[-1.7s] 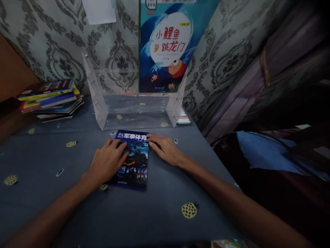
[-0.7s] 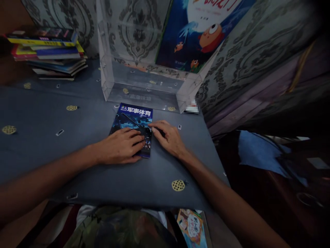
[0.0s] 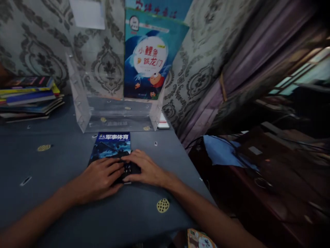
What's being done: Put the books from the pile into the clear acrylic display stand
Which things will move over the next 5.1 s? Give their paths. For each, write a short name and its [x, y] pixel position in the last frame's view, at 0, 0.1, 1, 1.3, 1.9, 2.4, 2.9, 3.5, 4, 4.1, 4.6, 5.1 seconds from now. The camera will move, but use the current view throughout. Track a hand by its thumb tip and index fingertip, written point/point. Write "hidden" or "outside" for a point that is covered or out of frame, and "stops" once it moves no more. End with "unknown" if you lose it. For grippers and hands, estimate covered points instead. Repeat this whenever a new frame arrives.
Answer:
dark blue book with tank cover: [110, 156] [110, 154] [112, 158] [112, 159] [114, 158] [113, 157] [115, 156] [116, 135] [123, 143] [122, 141] [126, 137] [127, 136]
left hand: [121, 180]/[126, 172] [120, 179]/[127, 172] [125, 144]/[128, 137] [120, 140]/[122, 134] [103, 144]/[105, 137] [101, 139]/[101, 133] [98, 137]/[102, 138] [95, 121]/[100, 122] [104, 128]/[110, 130] [103, 125]/[109, 127] [116, 125]/[116, 122] [118, 131]/[117, 119]
right hand: [121, 182]/[118, 160] [121, 184]/[118, 160] [122, 188]/[122, 149] [123, 188]/[123, 152] [127, 187]/[124, 154] [127, 190]/[123, 155] [127, 177]/[125, 147] [142, 143]/[142, 135] [146, 146]/[145, 146] [147, 145]/[146, 145] [146, 142]/[142, 139] [146, 139]/[147, 133]

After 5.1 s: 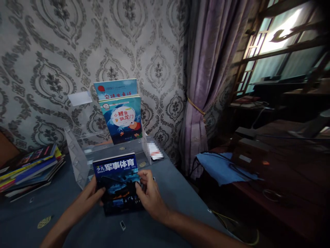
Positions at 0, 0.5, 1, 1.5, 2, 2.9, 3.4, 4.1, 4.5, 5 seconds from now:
dark blue book with tank cover: [119, 185] [119, 183] [120, 163] [126, 130] [128, 133] [129, 136] [129, 136] [128, 137] stops
left hand: [108, 184]/[109, 169] [108, 182]/[108, 167] [111, 165]/[108, 153] [112, 138]/[108, 137] [117, 140]/[116, 137] [117, 139]/[116, 141] [116, 138]/[117, 143] [117, 140]/[117, 146] [118, 141]/[117, 142] [117, 144]/[115, 144]
right hand: [137, 182]/[136, 176] [136, 179]/[133, 165] [137, 161]/[135, 148] [140, 130]/[138, 123] [142, 133]/[139, 130] [145, 134]/[141, 130] [147, 133]/[141, 132] [153, 128]/[147, 126] [158, 122]/[153, 120] [156, 119]/[151, 118]

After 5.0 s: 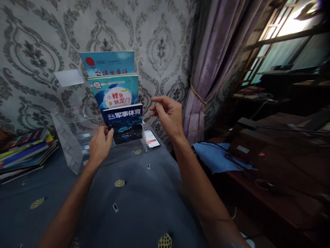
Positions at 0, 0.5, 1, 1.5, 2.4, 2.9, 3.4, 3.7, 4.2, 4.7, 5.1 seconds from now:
magenta and black book: [24, 140] [24, 140] [9, 145] [14, 147] [25, 176] [38, 210] [66, 221] [82, 224] [122, 197] stops
left hand: [111, 130]/[109, 130] [72, 151]/[72, 147] [32, 146]/[22, 139] [31, 149]/[29, 143] [15, 197]/[29, 182] [10, 234]/[17, 209] [48, 230]/[49, 207] [69, 232]/[72, 203] [117, 200]/[113, 181] [111, 193]/[113, 185] [112, 193]/[113, 181]
right hand: [154, 102]/[149, 101] [99, 163]/[86, 167] [100, 214]/[88, 219] [99, 210]/[89, 219] [99, 213]/[89, 222] [98, 213]/[87, 223] [101, 205]/[90, 212] [105, 201]/[94, 205] [117, 186]/[110, 186] [113, 187]/[102, 182] [120, 179]/[115, 172]

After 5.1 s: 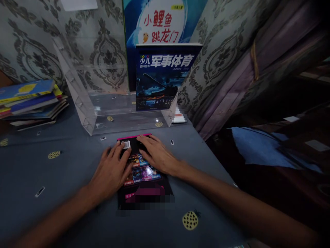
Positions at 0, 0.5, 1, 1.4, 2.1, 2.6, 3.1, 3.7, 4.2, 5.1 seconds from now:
magenta and black book: [141, 169] [139, 169] [112, 176] [113, 174] [116, 174] [113, 174] [119, 166] [122, 159] stops
left hand: [132, 162]/[131, 150] [131, 161]/[130, 149] [139, 164]/[128, 149] [142, 168]/[137, 160] [141, 165]/[138, 156] [143, 168]/[137, 157] [139, 159]/[136, 146] [140, 190]/[141, 162] [134, 191]/[138, 171] [133, 192]/[135, 177]
right hand: [140, 150]/[134, 141] [148, 147]/[143, 137] [152, 155]/[144, 151] [153, 152]/[145, 149] [156, 152]/[145, 148] [152, 158]/[145, 155] [145, 146]/[137, 142] [139, 145]/[133, 140] [139, 152]/[132, 145] [136, 191]/[131, 154]

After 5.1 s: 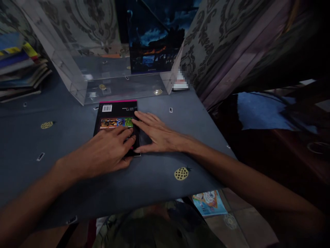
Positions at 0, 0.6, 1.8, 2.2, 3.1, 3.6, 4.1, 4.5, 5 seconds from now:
left hand: [130, 154]/[132, 143] [130, 154]/[131, 142] [132, 148]/[134, 139] [133, 130]/[137, 122] [125, 116]/[126, 104] [109, 118]/[110, 106] [122, 135]/[129, 125] [127, 151]/[140, 145] [121, 161]/[135, 157]
right hand: [134, 154]/[128, 121] [134, 156]/[128, 121] [134, 155]/[129, 118] [134, 156]/[130, 111] [135, 156]/[130, 114] [133, 143]/[130, 109] [129, 126]/[128, 105] [129, 126]/[131, 106] [130, 128]/[130, 106]

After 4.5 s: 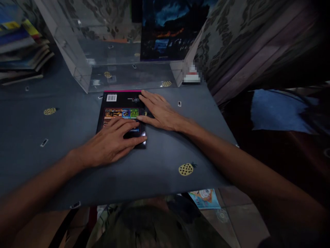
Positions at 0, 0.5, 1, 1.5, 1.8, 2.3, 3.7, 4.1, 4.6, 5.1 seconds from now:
magenta and black book: [123, 118] [122, 119] [122, 119] [121, 120] [122, 120] [122, 122] [135, 180] [149, 107] [149, 93] [149, 100]
left hand: [132, 144]/[146, 138] [126, 153]/[140, 150] [102, 148]/[115, 144] [103, 140]/[112, 126] [104, 140]/[112, 126] [106, 126]/[112, 111] [109, 166]/[127, 157] [110, 89]/[130, 85] unknown
right hand: [135, 118]/[137, 97] [136, 120]/[137, 96] [135, 120]/[136, 97] [111, 140]/[109, 115] [106, 128]/[112, 107] [123, 116]/[128, 98] [185, 208]/[162, 167] [192, 90]/[169, 107] [184, 80]/[165, 89] [178, 92]/[164, 90]

